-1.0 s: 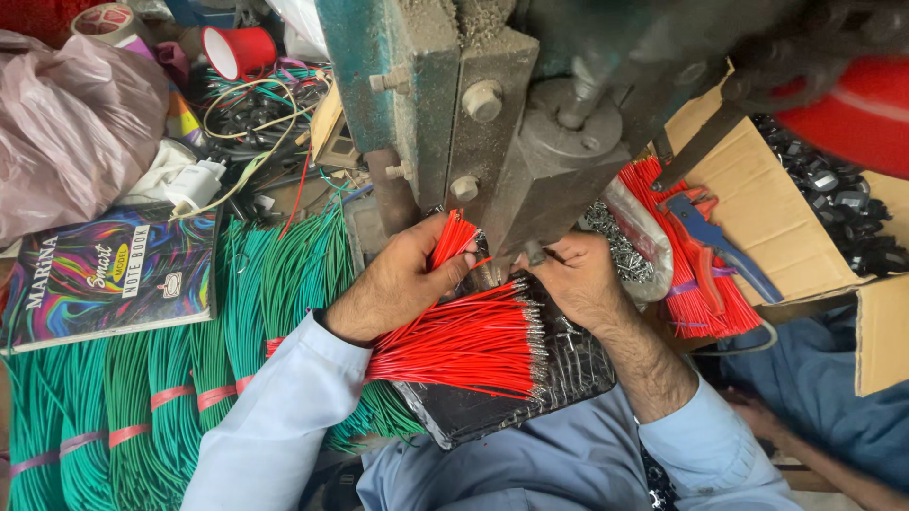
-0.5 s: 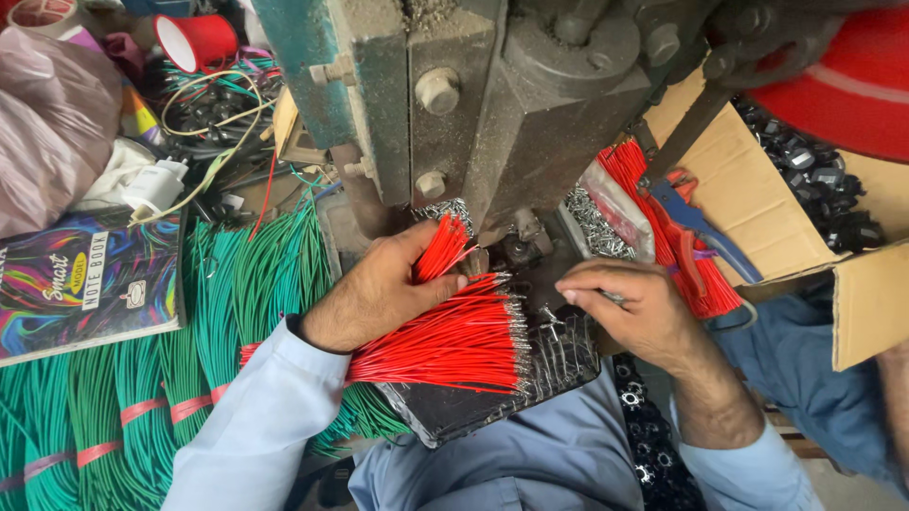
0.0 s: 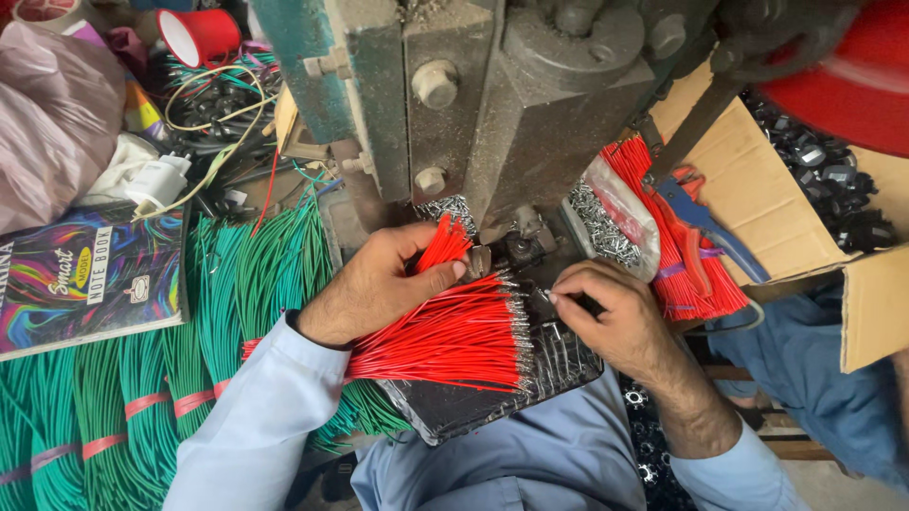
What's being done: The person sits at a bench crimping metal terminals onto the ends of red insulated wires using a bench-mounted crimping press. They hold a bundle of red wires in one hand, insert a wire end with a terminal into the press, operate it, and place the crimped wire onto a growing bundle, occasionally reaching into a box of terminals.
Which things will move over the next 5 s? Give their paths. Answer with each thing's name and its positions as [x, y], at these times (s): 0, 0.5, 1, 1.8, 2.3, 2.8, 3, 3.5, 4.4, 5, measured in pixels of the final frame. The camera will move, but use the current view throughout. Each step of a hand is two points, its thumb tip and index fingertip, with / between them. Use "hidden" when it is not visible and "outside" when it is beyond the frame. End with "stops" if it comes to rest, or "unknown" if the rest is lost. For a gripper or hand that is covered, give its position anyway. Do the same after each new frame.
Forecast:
left hand: [461, 274]/[467, 259] [462, 260]/[467, 247] [470, 256]/[469, 251] [467, 264]/[475, 258] stops
right hand: [557, 300]/[559, 290] [515, 245]/[510, 240] [503, 245]/[503, 246] [548, 278]/[540, 268] [553, 259]/[546, 253] [504, 248]/[502, 247] [505, 249]/[505, 248] [521, 268]/[513, 258] [531, 244]/[524, 230] [510, 245]/[512, 245]

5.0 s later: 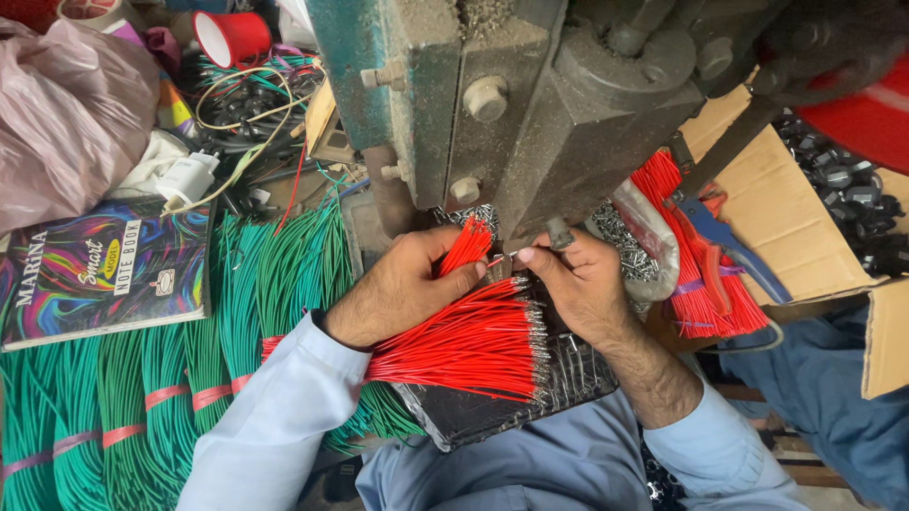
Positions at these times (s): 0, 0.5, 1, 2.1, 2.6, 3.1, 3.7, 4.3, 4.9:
right hand: [526, 254]/[528, 254] [524, 256]/[524, 255] [521, 262]/[514, 253] [526, 262]/[519, 253] [533, 263]/[527, 254] [535, 253]/[532, 248] [520, 252]/[520, 256] [522, 269]/[514, 260] [567, 320]/[565, 303]

